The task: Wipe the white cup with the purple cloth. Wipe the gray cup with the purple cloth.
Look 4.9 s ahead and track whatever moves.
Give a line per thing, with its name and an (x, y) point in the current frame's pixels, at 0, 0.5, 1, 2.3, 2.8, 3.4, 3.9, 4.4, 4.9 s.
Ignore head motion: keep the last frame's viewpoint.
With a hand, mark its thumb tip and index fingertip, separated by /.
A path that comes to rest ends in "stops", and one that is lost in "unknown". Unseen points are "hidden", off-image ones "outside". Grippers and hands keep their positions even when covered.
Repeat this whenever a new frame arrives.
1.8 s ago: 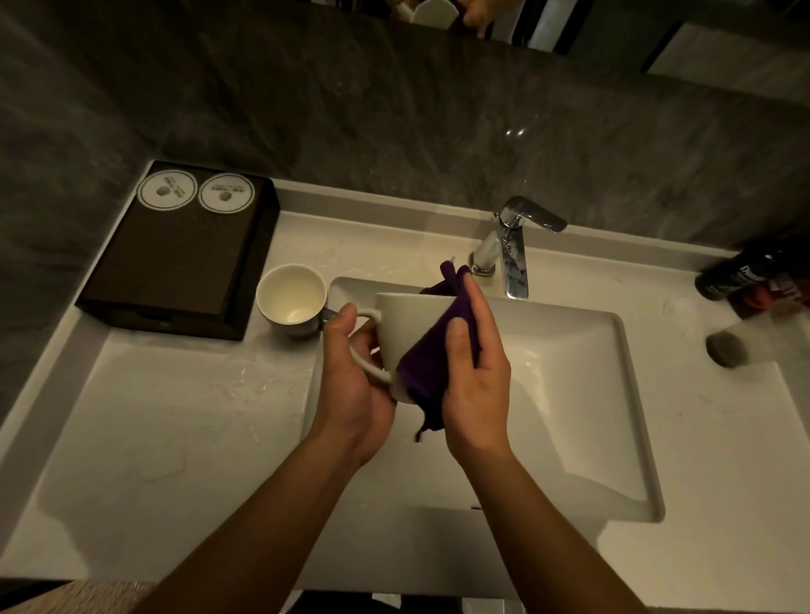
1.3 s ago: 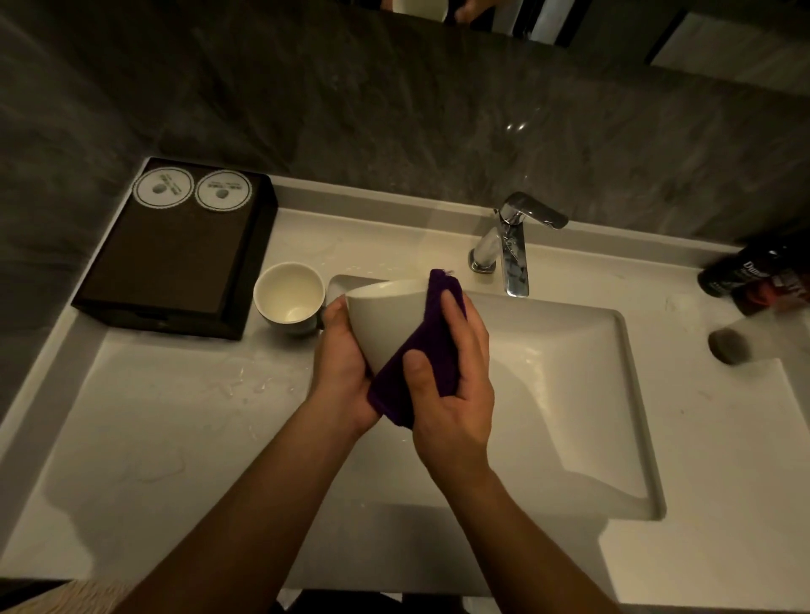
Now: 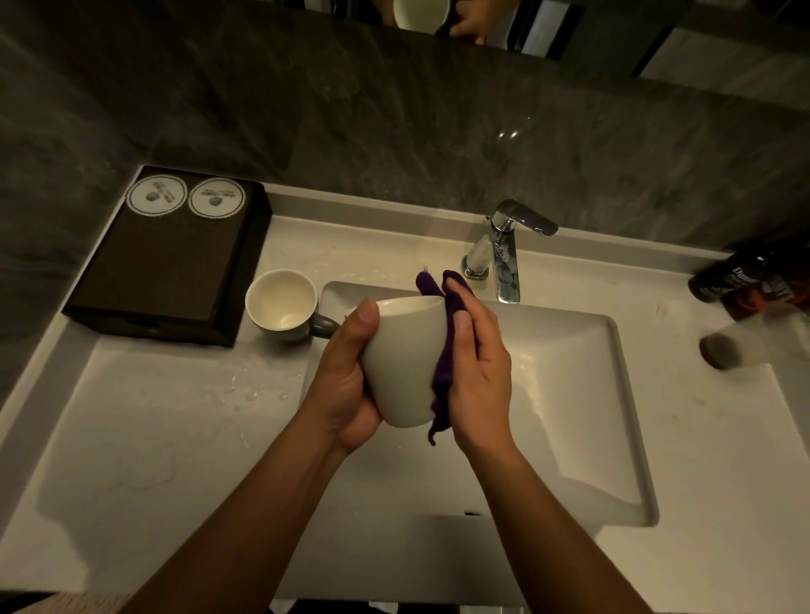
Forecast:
white mug: (405, 358) (406, 345) (373, 315) (383, 266) (372, 229) (363, 234) stops
gray mug with white interior: (283, 306) (283, 306) (283, 306) (283, 306) (283, 306) (283, 306) (283, 306) (288, 309) (304, 346)
purple cloth: (445, 348) (464, 328) (425, 350) (422, 315) (431, 251) (423, 258) (417, 269) (404, 322) (328, 322)
left hand: (389, 326)/(422, 310) (432, 314)/(399, 298) (396, 293)/(359, 294) (416, 267)/(372, 238) (397, 240)/(355, 192) (385, 242)/(325, 176) (311, 351)/(241, 308) (316, 336)/(265, 287) (336, 385)/(304, 312)
right hand: (459, 308)/(451, 277) (466, 299)/(480, 272) (452, 328)/(434, 313) (422, 287)/(420, 265) (426, 254)/(425, 236) (419, 263)/(417, 247) (412, 271)/(408, 258) (409, 300)/(399, 283) (339, 298)/(328, 264)

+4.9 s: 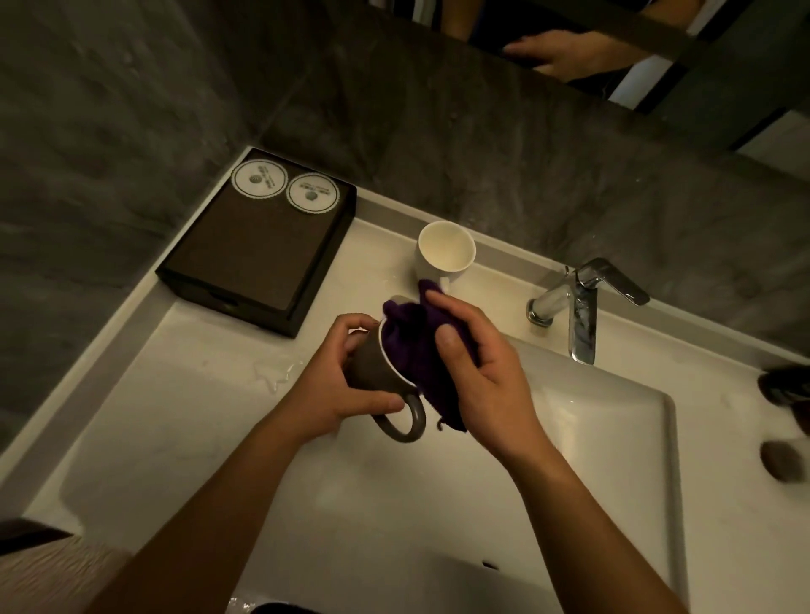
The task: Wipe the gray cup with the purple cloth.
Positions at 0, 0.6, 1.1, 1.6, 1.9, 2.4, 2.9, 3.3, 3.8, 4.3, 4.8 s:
gray mug with white interior: (378, 362) (374, 361) (386, 367) (396, 370) (403, 370) (405, 371) (413, 357) (414, 358) (430, 358) stops
purple cloth: (423, 351) (424, 367) (425, 382) (429, 381) (442, 390) (438, 384) (444, 373) (445, 361) (472, 373) (473, 381) (478, 382)
left hand: (401, 408)/(384, 327) (380, 372)/(371, 331) (370, 329)/(390, 343) (374, 324)/(399, 339) (391, 328)/(394, 335) (389, 326)/(400, 341) (396, 311)/(398, 320) (381, 310)/(389, 327) (408, 321)/(398, 311) (421, 346)/(405, 320) (410, 325)/(399, 321)
right hand: (440, 330)/(434, 293) (423, 381)/(413, 344) (432, 379)/(410, 358) (426, 391)/(416, 349) (436, 375)/(414, 371) (446, 382)/(432, 342) (447, 369)/(426, 350) (445, 359)/(424, 358) (475, 365)/(454, 342) (492, 358)/(458, 358) (489, 360)/(459, 352)

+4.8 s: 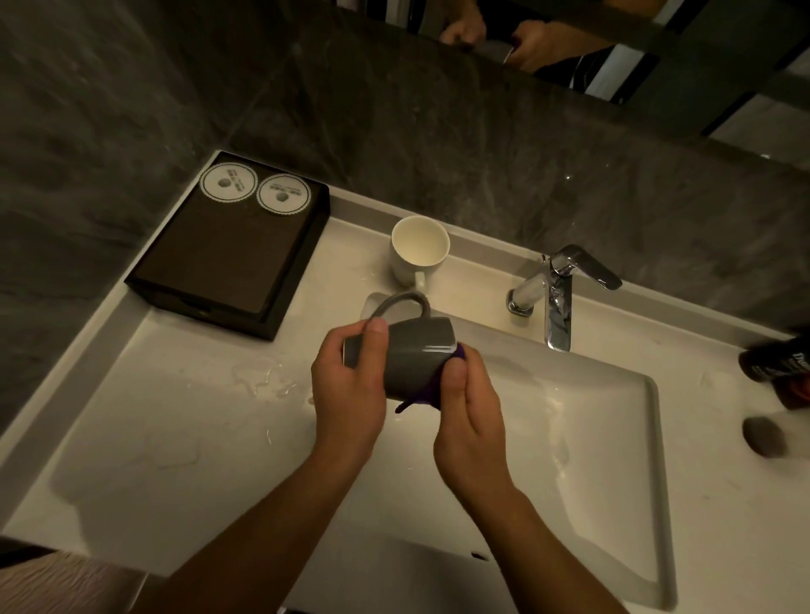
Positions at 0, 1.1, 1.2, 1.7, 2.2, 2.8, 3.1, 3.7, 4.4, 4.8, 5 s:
gray mug with white interior: (404, 357) (407, 347) (407, 354) (409, 354) (415, 353) (410, 411) (417, 404) (400, 369) (403, 343) (405, 359) (405, 359)
purple cloth: (444, 375) (458, 355) (448, 366) (454, 358) (453, 374) (445, 389) (457, 348) (440, 359) (426, 368) (446, 359) (452, 348)
left hand: (378, 321)/(369, 318) (375, 308)/(393, 317) (382, 307)/(392, 323) (373, 306)/(387, 319) (397, 321)/(389, 315) (446, 387)/(422, 369) (423, 359)/(431, 390) (400, 326)/(429, 336) (398, 312)/(411, 320) (380, 314)/(418, 323) (400, 305)/(398, 317)
right hand: (455, 352)/(425, 346) (458, 345)/(428, 333) (445, 356)/(418, 339) (459, 348)/(432, 338) (468, 338)/(432, 341) (426, 335)/(422, 379) (486, 309)/(466, 337) (441, 361)/(461, 321) (442, 355)/(448, 304) (469, 310)/(446, 296) (461, 307)/(451, 301)

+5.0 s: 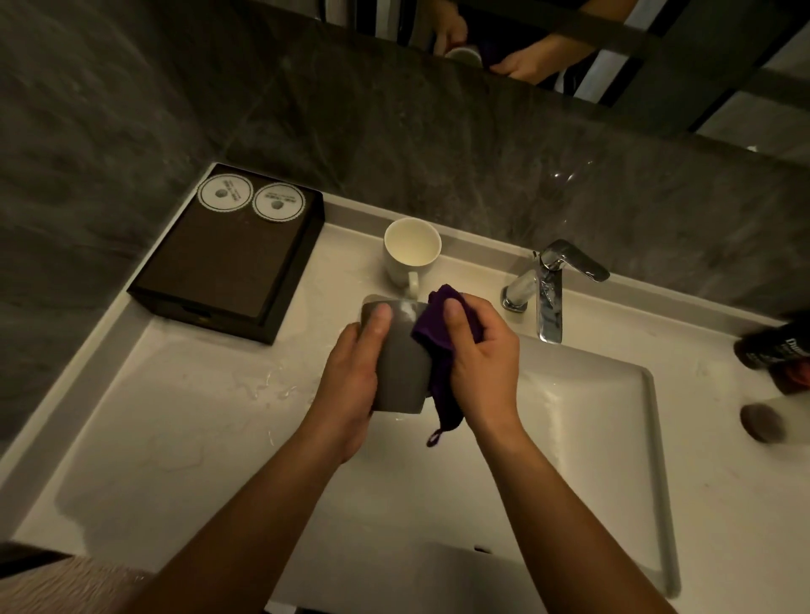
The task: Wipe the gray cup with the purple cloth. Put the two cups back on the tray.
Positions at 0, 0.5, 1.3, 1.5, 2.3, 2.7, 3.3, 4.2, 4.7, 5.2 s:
gray mug with white interior: (399, 354) (388, 364) (395, 347) (401, 350) (408, 338) (387, 312) (338, 270) stops
purple cloth: (444, 342) (432, 346) (430, 349) (429, 362) (451, 358) (436, 366) (466, 294) (470, 285) (472, 296) (472, 296)
left hand: (391, 301)/(392, 315) (393, 317)/(388, 325) (373, 317)/(405, 316) (374, 317)/(398, 313) (446, 351)/(391, 290) (424, 309)/(359, 285) (375, 276)/(311, 245) (372, 284)/(296, 248) (239, 372)/(216, 359) (218, 345)/(161, 320)
right hand: (451, 302)/(441, 297) (461, 329)/(472, 298) (427, 337)/(448, 292) (460, 324)/(449, 302) (456, 307)/(433, 310) (443, 324)/(408, 318) (466, 276)/(469, 263) (444, 300)/(456, 282) (321, 299)/(343, 299) (345, 298)/(351, 313)

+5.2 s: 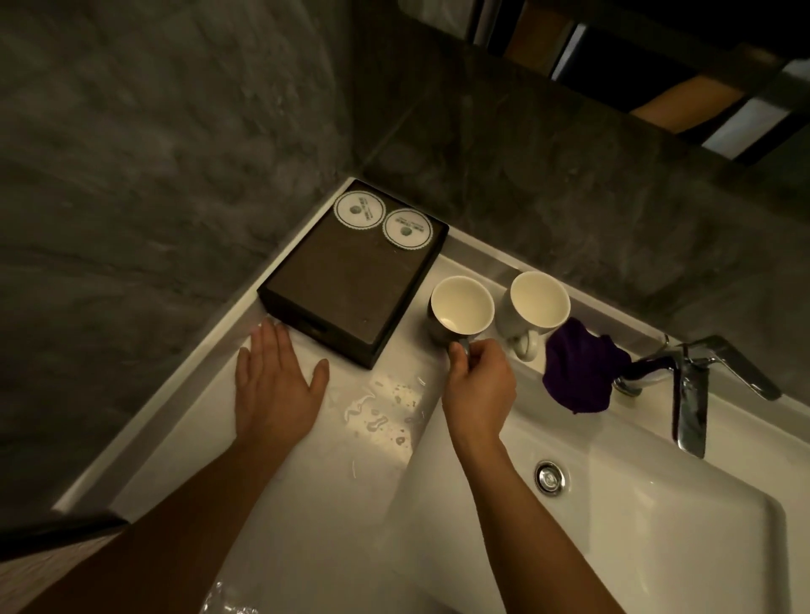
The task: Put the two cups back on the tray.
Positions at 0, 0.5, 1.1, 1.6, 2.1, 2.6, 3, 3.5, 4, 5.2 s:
white mug: (533, 309) (533, 309) (533, 309) (533, 309) (533, 309) (533, 309) (532, 306) (497, 242) (425, 190) (416, 187)
gray mug with white interior: (459, 314) (452, 257) (358, 168) stops
right hand: (460, 343)/(463, 360) (456, 292)/(460, 301) (364, 184)/(375, 202) (351, 189)/(366, 206) (443, 291)/(467, 293) (530, 336)/(536, 343) (528, 335)/(529, 346) (501, 276)/(501, 286) (433, 216)/(436, 229) (364, 205)/(368, 205)

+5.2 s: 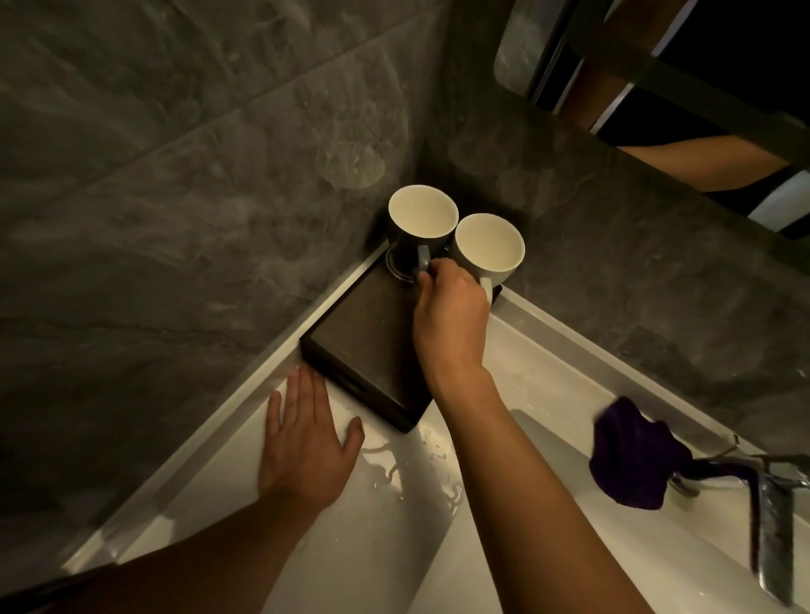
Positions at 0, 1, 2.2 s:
right hand: (425, 268)/(427, 266) (389, 259)/(405, 263) (472, 305)/(474, 299)

